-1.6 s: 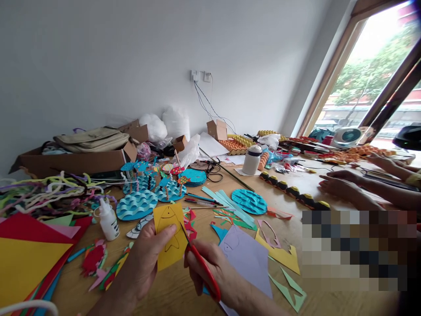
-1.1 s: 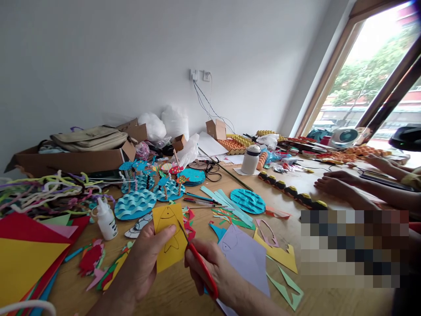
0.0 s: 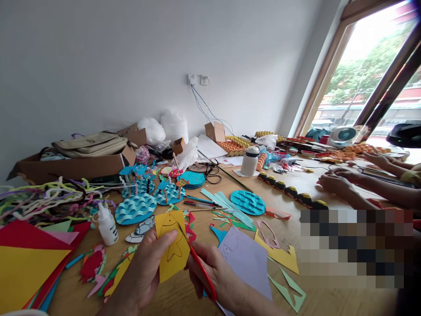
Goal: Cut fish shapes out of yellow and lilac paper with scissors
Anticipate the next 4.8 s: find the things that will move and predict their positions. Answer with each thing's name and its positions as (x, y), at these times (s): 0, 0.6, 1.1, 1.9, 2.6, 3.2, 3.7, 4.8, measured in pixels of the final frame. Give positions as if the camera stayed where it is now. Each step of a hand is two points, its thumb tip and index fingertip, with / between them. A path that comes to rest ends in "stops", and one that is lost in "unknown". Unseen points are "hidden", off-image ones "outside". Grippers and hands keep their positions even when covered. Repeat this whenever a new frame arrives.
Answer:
yellow paper with fish outline: (172, 244) (171, 246) (171, 249) (172, 252) (171, 252) (170, 253) (170, 257) (168, 258)
left hand: (181, 228)/(184, 221) (180, 227)/(182, 221) (181, 229)/(183, 223) (182, 230)/(183, 226) (180, 226)/(177, 229) stops

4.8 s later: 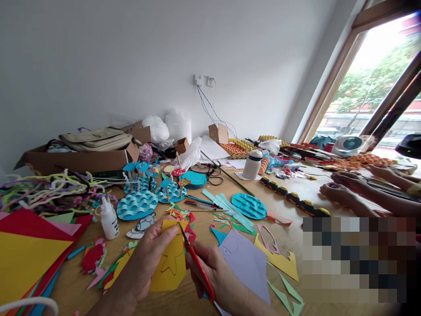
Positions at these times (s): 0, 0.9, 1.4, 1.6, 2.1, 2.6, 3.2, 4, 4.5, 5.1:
yellow paper with fish outline: (170, 255) (165, 259) (167, 260) (165, 260) (156, 263) (146, 268) (153, 267) (184, 226) (175, 234) (148, 229)
red-handled scissors: (195, 259) (196, 261) (197, 261) (197, 261) (195, 264) (195, 268) (217, 228) (225, 225) (219, 233) (192, 271)
left hand: (184, 226)/(180, 226) (183, 229)/(181, 231) (184, 229)/(182, 229) (183, 230)/(181, 230) (178, 234)/(176, 236) (171, 242)/(170, 243) (179, 249)/(176, 248) (157, 205)/(168, 213) (198, 239)/(198, 251) (174, 222)/(174, 224)
right hand: (181, 252)/(189, 270) (182, 252)/(191, 272) (182, 251)/(190, 271) (183, 252)/(191, 270) (183, 261)/(194, 275) (182, 268)/(199, 280) (202, 236)/(207, 240) (206, 229)/(211, 227) (200, 233)/(206, 231) (178, 263)/(188, 282)

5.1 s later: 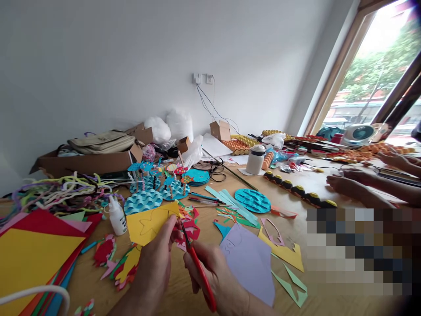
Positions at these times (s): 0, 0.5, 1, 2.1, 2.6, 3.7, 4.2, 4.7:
yellow paper with fish outline: (153, 223) (157, 226) (160, 227) (162, 227) (162, 222) (164, 217) stops
red-handled scissors: (195, 261) (197, 258) (198, 256) stops
left hand: (177, 215)/(177, 218) (178, 218)/(180, 219) (179, 221)/(181, 218) (181, 225)/(180, 219) (182, 217)/(180, 214) stops
right hand: (182, 253)/(192, 271) (184, 249)/(189, 267) (184, 244)/(189, 264) (187, 243)/(191, 261) (188, 245)/(193, 261) stops

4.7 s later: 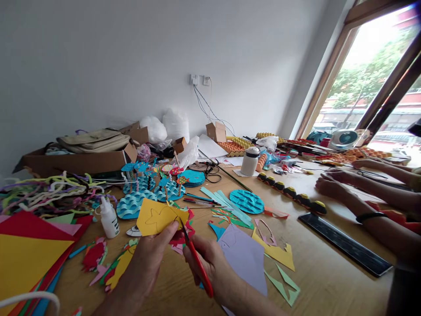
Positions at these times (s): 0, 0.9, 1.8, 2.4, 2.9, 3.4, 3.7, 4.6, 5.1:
left hand: (178, 220)/(178, 215) (176, 218)/(176, 215) (176, 217)/(176, 208) (177, 220)/(178, 214) (178, 219)/(178, 209) (178, 218)/(178, 206) (178, 218)/(178, 208) (179, 218)/(180, 209) (179, 220)/(181, 212)

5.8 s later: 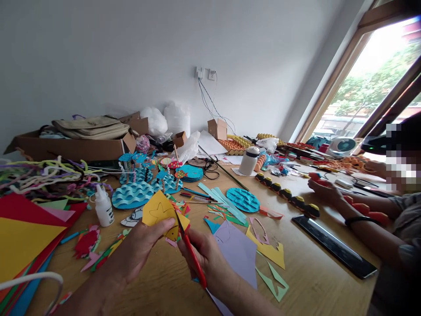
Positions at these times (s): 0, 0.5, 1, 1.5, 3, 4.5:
left hand: (176, 216)/(182, 210) (176, 220)/(183, 214) (175, 214)/(180, 212) (175, 214)/(180, 216) (172, 216)/(177, 216) (171, 220)/(178, 219)
right hand: (177, 240)/(187, 257) (177, 240)/(186, 257) (177, 240)/(186, 256) (177, 241)/(182, 257) (176, 245)/(187, 260) (175, 251)/(187, 263)

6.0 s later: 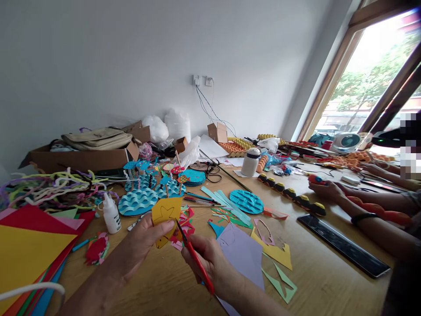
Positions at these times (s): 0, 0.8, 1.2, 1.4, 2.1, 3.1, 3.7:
left hand: (178, 218)/(184, 217) (176, 219)/(180, 222) (176, 222)/(182, 227) (176, 223)/(180, 229) (174, 223)/(178, 226) (172, 224)/(180, 220) (173, 222)/(182, 218)

